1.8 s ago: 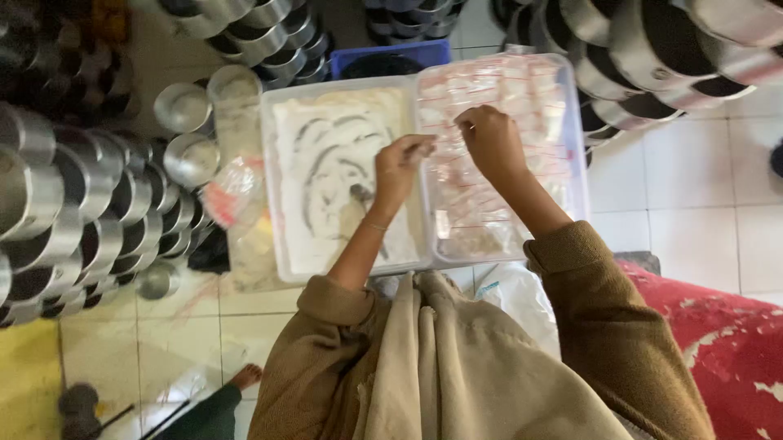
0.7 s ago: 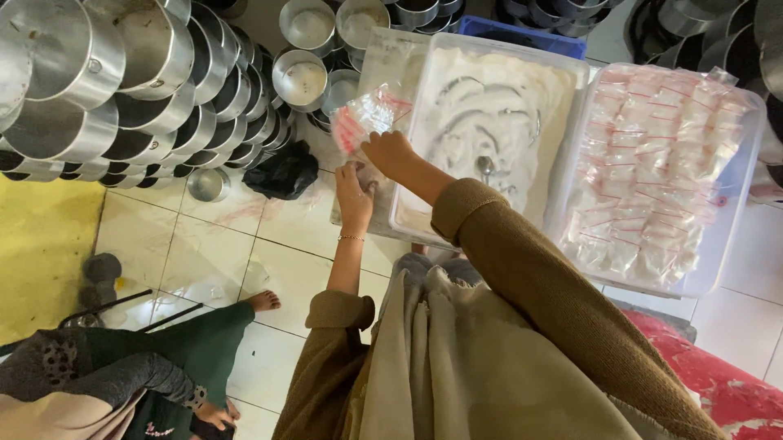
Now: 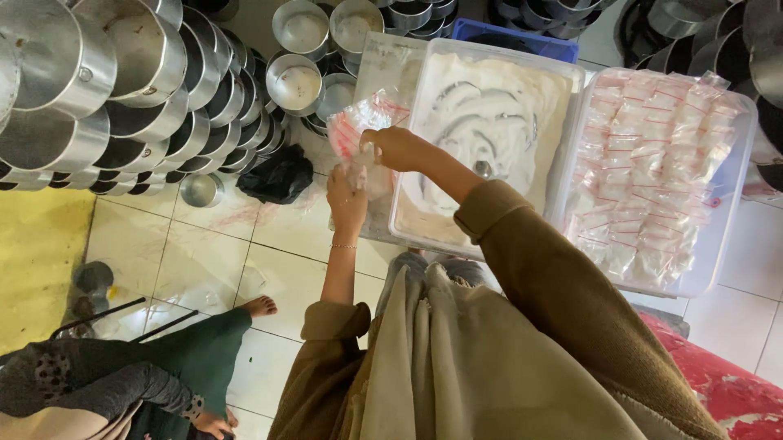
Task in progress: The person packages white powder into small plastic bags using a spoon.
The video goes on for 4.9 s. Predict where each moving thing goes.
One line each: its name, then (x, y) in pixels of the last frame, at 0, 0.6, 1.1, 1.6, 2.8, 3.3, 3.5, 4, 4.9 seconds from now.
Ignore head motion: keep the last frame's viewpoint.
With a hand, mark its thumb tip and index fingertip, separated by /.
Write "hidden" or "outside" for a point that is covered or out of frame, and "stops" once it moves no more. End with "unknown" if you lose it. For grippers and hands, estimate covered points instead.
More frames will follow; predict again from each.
small clear zip bag: (363, 163) (448, 164) (518, 194) (516, 199) (526, 213) (520, 211) (516, 208) (514, 211) (516, 215)
left hand: (363, 171)/(349, 162) (442, 160)/(435, 154) (526, 199)/(525, 180) (519, 198)/(519, 188) (532, 218)/(537, 198) (530, 211)/(527, 205) (516, 208)/(515, 204) (519, 210)/(518, 202) (525, 215)/(522, 207)
right hand: (377, 163)/(366, 150) (464, 171)/(466, 151) (530, 186)/(546, 185) (532, 196)/(535, 197) (536, 208)/(539, 205) (532, 207)/(538, 206) (528, 208)/(535, 207) (529, 209)/(536, 203) (527, 212)/(530, 208)

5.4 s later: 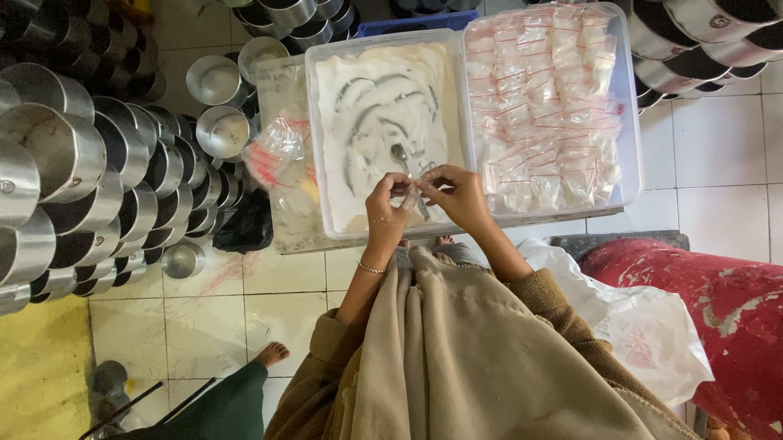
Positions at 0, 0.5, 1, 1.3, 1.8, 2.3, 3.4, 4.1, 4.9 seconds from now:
small clear zip bag: (411, 192) (413, 191) (411, 183) (411, 183) (412, 187) (406, 177) (369, 172) (364, 169) (366, 176)
left hand: (415, 187)/(409, 180) (414, 190)/(409, 184) (414, 178)/(409, 175) (416, 177)/(406, 175) (416, 185)/(403, 180) (408, 174)/(401, 171) (373, 170)/(363, 168) (369, 173)/(360, 162) (370, 175)/(366, 167)
right hand: (422, 185)/(423, 182) (417, 188)/(420, 185) (422, 180)/(425, 172) (421, 179)/(424, 169) (428, 177)/(432, 166) (418, 175)/(421, 169) (426, 213)/(435, 206) (426, 194)/(437, 187) (435, 172)/(438, 178)

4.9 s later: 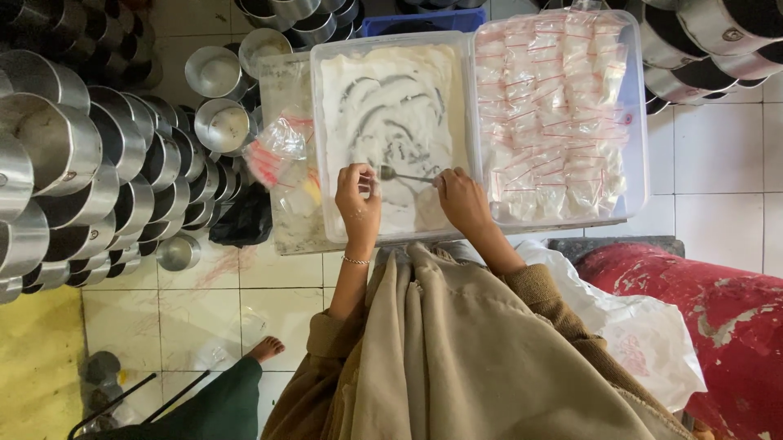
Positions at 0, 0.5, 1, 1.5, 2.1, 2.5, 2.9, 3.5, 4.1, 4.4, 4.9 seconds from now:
metal spoon: (410, 178) (434, 181) (414, 206) (406, 204) (421, 184) (409, 201) (434, 169) (442, 159) (434, 153) (429, 153) (395, 169)
small clear zip bag: (371, 181) (369, 184) (366, 184) (349, 188) (353, 190) (349, 188) (351, 183) (383, 172) (387, 168) stops
left hand: (374, 180)/(371, 172) (371, 178)/(365, 172) (371, 174)/(362, 175) (356, 177)/(347, 179) (351, 179)/(342, 178) (348, 176)/(339, 178) (355, 174)/(347, 174) (385, 165)/(381, 162) (381, 167)/(384, 156) (384, 167)/(381, 159) (386, 154)/(379, 156)
right hand: (440, 178)/(442, 184) (473, 182)/(468, 180) (427, 202)/(421, 190) (431, 182)/(421, 192) (457, 165)/(444, 173) (432, 180)/(422, 190) (480, 151)/(464, 158) (498, 142)/(480, 148) (478, 134)/(463, 144) (462, 133)/(450, 141) (401, 185)/(400, 176)

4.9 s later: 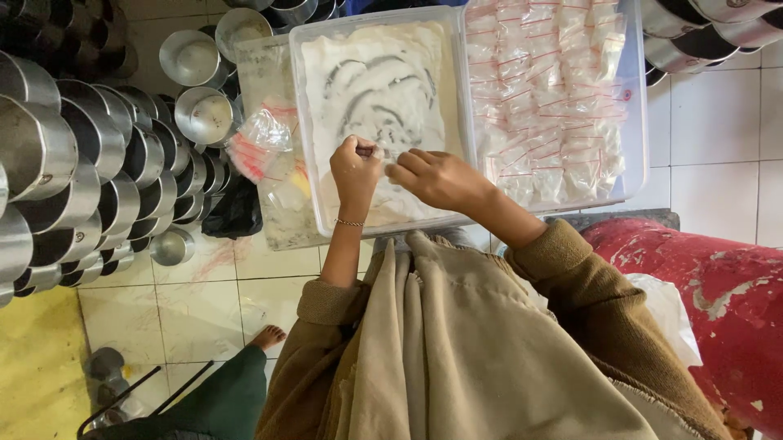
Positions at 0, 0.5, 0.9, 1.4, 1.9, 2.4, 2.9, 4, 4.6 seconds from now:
metal spoon: (390, 163) (409, 185) (433, 79) (413, 66) (391, 81) (399, 94) (424, 104) (393, 135) (427, 180)
small clear zip bag: (378, 158) (391, 181) (398, 188) (391, 192) (370, 183) (340, 165) (359, 139) (374, 134) (359, 124)
left hand: (380, 145)/(373, 148) (391, 169)/(394, 170) (392, 178)/(391, 179) (380, 183)/(378, 184) (365, 176)/(363, 177) (345, 158)/(341, 157) (361, 131)/(357, 130) (365, 116)/(361, 117) (369, 116)/(362, 115)
right hand: (397, 179)/(395, 170) (422, 207)/(418, 196) (460, 102)/(457, 103) (435, 78)/(429, 72) (427, 76)/(409, 74) (449, 79)/(428, 85) (480, 82)/(455, 93) (408, 152)/(401, 142) (438, 226)/(437, 210)

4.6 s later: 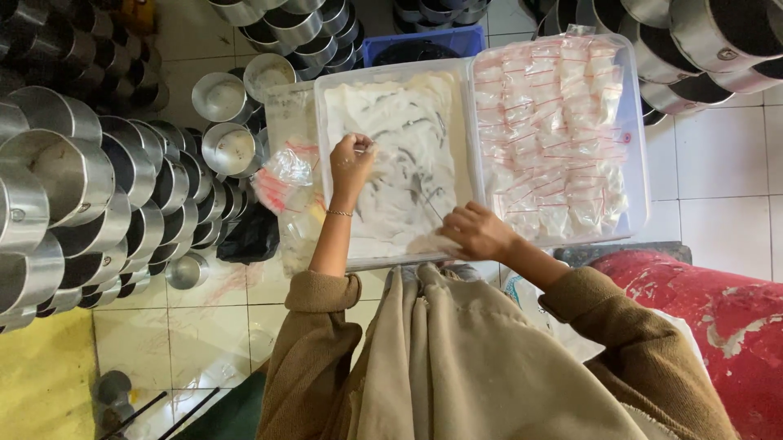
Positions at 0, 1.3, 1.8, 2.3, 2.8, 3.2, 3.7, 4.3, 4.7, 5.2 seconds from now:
small clear zip bag: (366, 153) (403, 151) (418, 149) (505, 148) (595, 129) (585, 125) hidden hidden hidden hidden
left hand: (374, 145)/(368, 144) (405, 143)/(402, 141) (416, 142)/(412, 145) (506, 146)/(503, 139) (582, 131)/(579, 125) (574, 131)/(578, 118) (479, 121)/(486, 112) (284, 214)/(280, 203) (300, 219)/(287, 204) (293, 210)/(290, 206)
right hand: (441, 250)/(439, 234) (421, 144)/(423, 142) (429, 145)/(433, 146) (520, 143)/(518, 141) (622, 118)/(624, 112) (591, 135)/(603, 117) (508, 120)/(507, 108) (308, 209)/(301, 201) (311, 194)/(303, 189) (300, 195)/(301, 187)

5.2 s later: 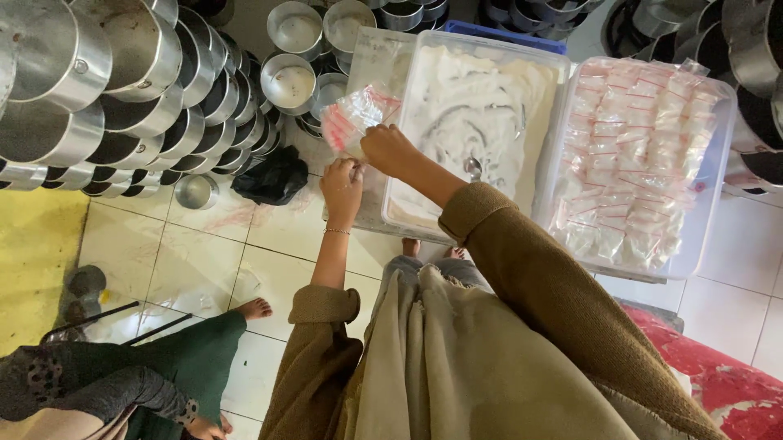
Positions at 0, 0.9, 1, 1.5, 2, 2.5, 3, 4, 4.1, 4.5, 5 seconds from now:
small clear zip bag: hidden hidden hidden (410, 138) (467, 167) (478, 174) (478, 179) (476, 181) (474, 180) (479, 184) (480, 186)
left hand: (361, 170)/(359, 165) (368, 175)/(363, 173) (367, 176)/(364, 173) (378, 172)/(362, 159) (473, 161)/(463, 156) (476, 168)/(478, 163) (479, 172)/(480, 168) (470, 177)/(470, 166) (471, 174)/(471, 172) (478, 181)/(477, 180) (483, 186)/(480, 179)
right hand: (371, 157)/(374, 149) (378, 148)/(384, 143) (380, 143)/(385, 139) (418, 138)/(422, 133) (477, 168)/(480, 159) (492, 176)/(499, 169) (490, 181)/(494, 176) stops

